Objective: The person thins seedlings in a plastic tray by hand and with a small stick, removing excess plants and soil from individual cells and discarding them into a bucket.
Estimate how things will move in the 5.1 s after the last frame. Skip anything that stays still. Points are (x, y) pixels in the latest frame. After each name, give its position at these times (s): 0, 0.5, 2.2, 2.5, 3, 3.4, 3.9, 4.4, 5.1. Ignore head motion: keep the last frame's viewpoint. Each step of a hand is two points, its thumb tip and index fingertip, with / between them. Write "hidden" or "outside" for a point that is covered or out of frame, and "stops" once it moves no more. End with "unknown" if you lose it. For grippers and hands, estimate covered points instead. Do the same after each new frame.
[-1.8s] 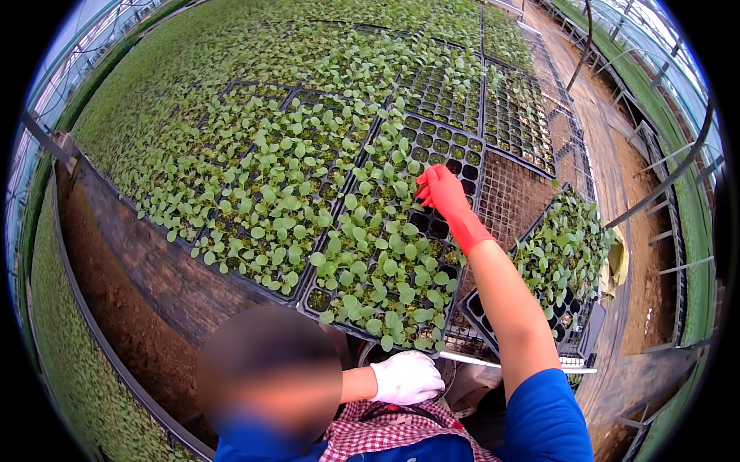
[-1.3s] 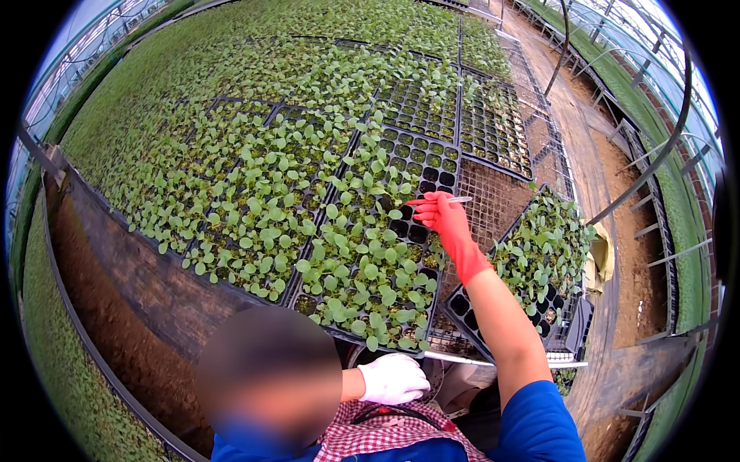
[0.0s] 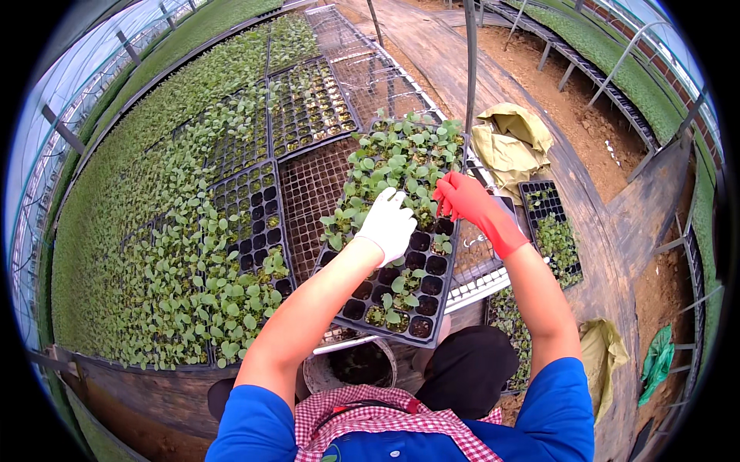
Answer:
metal spoon: (442, 203) (467, 199) hidden (487, 201) (497, 217) (586, 284) (527, 361) (521, 380) (528, 373)
small seedling with soil plug: hidden hidden (441, 211) (447, 209) (452, 206) (558, 258) (506, 343) (507, 366) (512, 363)
left hand: (406, 233)/(404, 226) (418, 235)/(413, 233) (358, 350)/(352, 330) (358, 345)/(350, 329) (344, 314)/(344, 322) (327, 305)/(332, 309) (306, 300)/(314, 294) (314, 301)/(320, 298) (308, 301)/(313, 294)
right hand: (439, 182)/(439, 193) (451, 203)/(446, 209) (454, 186)/(456, 193) (478, 196)/(468, 204) (509, 208)/(494, 210) (601, 288)/(588, 280) (539, 359)/(530, 356) (526, 372)/(519, 368) (523, 361)/(517, 362)

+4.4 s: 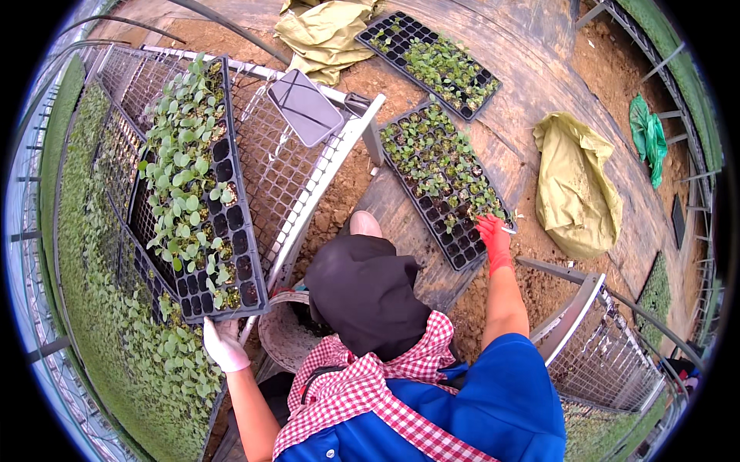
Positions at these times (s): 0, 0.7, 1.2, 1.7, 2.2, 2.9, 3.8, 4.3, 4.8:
black cell tray with large leafy seedlings: (206, 188) (202, 189) (205, 195) (210, 198) (216, 200) (213, 192) (202, 195) stops
metal spoon: (497, 228) (499, 217) (438, 195) (266, 146) (284, 139) (310, 130) (469, 201) (500, 218) (498, 219)
small seedling with soil plug: (224, 193) (224, 193) (224, 193) (224, 193) (241, 190) (250, 162) (484, 228) (481, 225) (477, 225)
left hand: (203, 317)/(214, 305) (200, 320)/(208, 306) (209, 318)/(218, 304) (219, 310)/(223, 300) (226, 304)/(232, 300) (218, 305)/(222, 297) (201, 319)/(208, 302) stops
right hand: (497, 216)/(487, 215) (484, 207)/(479, 211) (508, 183)/(495, 184) (248, 149)/(258, 158) (226, 168)/(239, 163) (318, 107)/(303, 128) (500, 221)/(491, 224) (493, 212)/(489, 215) (489, 211)/(482, 214)

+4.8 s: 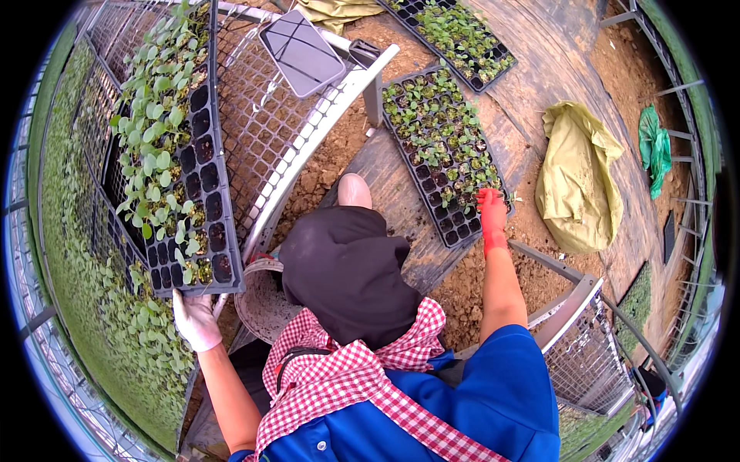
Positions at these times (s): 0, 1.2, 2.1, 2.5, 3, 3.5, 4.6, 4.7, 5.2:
black cell tray with large leafy seedlings: (179, 150) (176, 156) (174, 167) (173, 163) (175, 168) (173, 162) (182, 147) stops
metal spoon: (497, 199) hidden (339, 38) (213, 47) (239, 40) (264, 34) hidden hidden hidden
small seedling with soil plug: hidden hidden (196, 76) (196, 76) (214, 72) (210, 66) (441, 175) (437, 175) (446, 172)
left hand: (170, 291)/(179, 273) (186, 282)/(189, 268) (191, 276)/(195, 260) (191, 279)/(196, 262) (196, 280)/(199, 267) (193, 280)/(197, 264) (177, 292)/(182, 271) stops
right hand: (489, 189)/(481, 191) (367, 114)/(364, 113) (336, 24)/(330, 36) (199, 32)/(211, 35) (209, 46)/(221, 45) (254, 26)/(246, 40) (462, 169)/(453, 170) (452, 170)/(446, 171) (459, 165)/(454, 168)

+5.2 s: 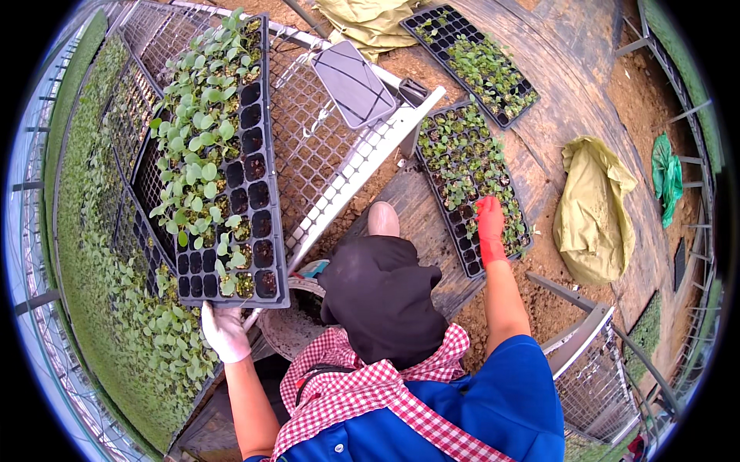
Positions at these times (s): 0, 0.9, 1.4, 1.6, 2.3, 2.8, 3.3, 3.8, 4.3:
black cell tray with large leafy seedlings: (222, 162) (216, 165) (215, 164) (214, 167) (201, 171) (215, 163) stops
black cell tray with small sparse seedlings: (469, 185) (469, 185) (469, 176) (471, 176) (468, 183) (468, 205) (474, 204) (470, 198) (464, 189)
left hand: (202, 302)/(214, 284) (199, 309)/(208, 292) (200, 311)/(210, 293) (199, 313)/(208, 293) (206, 317)/(202, 299) (198, 308)/(209, 290) (201, 304)/(211, 283) (203, 311)/(212, 291) (205, 313)/(211, 291)
right hand: (484, 199)/(479, 202) (451, 214)/(460, 206) (517, 219)/(523, 214) (525, 211)/(527, 202) (520, 230)/(523, 229) (493, 264)/(495, 269) (476, 256)/(474, 245) (420, 207)/(421, 207) (429, 184)/(432, 186)

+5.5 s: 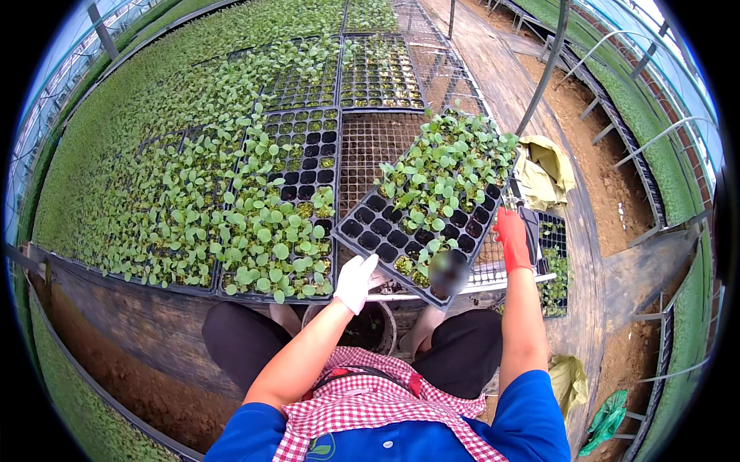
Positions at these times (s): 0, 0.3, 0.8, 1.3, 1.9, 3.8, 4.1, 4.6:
black cell tray with large leafy seedlings: (430, 206) (435, 200) (438, 194) stops
metal spoon: hidden hidden (516, 234) (489, 269) (443, 303) (467, 196) (502, 209) (521, 221)
left hand: (375, 257)/(382, 253) (378, 255)/(383, 254) (382, 251)/(387, 250) (412, 271)/(408, 269) (410, 281)/(413, 265) (373, 328)/(379, 319) (417, 224)/(423, 207) (426, 188)/(425, 179)
right hand: (501, 208)/(499, 218) (490, 200)/(493, 207) (528, 186)/(512, 191) (475, 262)/(472, 265) (440, 295)/(430, 297) (468, 188)/(460, 190) (508, 201)/(495, 197) (526, 219)/(517, 210)

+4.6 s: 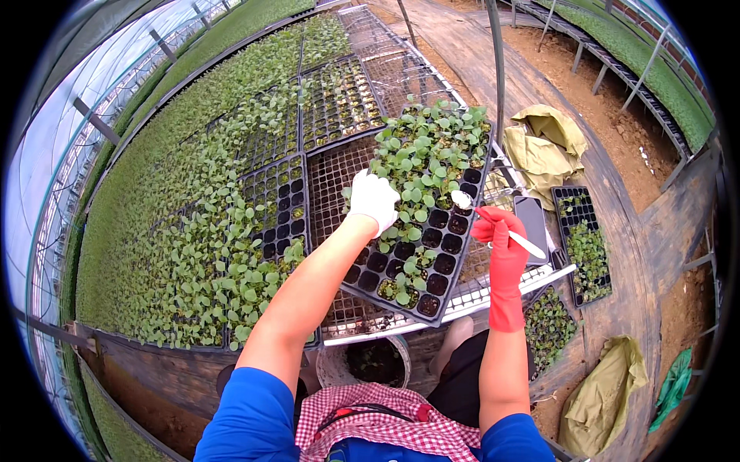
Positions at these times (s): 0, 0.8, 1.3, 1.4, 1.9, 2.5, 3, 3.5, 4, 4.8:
metal spoon: (495, 223) (494, 218) (484, 217) (482, 215) (479, 215) (478, 212) (477, 212) (421, 252) (354, 304) (292, 254)
left hand: (394, 212)/(392, 203) (397, 203)/(390, 195) (376, 167)/(382, 158) (379, 162)/(389, 144) (382, 192)/(396, 177) (372, 275)/(374, 257) (376, 319)/(377, 307) (359, 360)/(364, 347) (297, 346)/(309, 343) (316, 356)/(330, 362)
right hand: (499, 219)/(488, 210) (493, 214)/(484, 206) (484, 214)/(476, 205) (482, 212)/(475, 203) (479, 210)/(471, 202) (476, 209)/(470, 199) (472, 209)/(467, 200) (420, 256)/(408, 246) (344, 304)/(344, 304) (283, 247)/(289, 255)

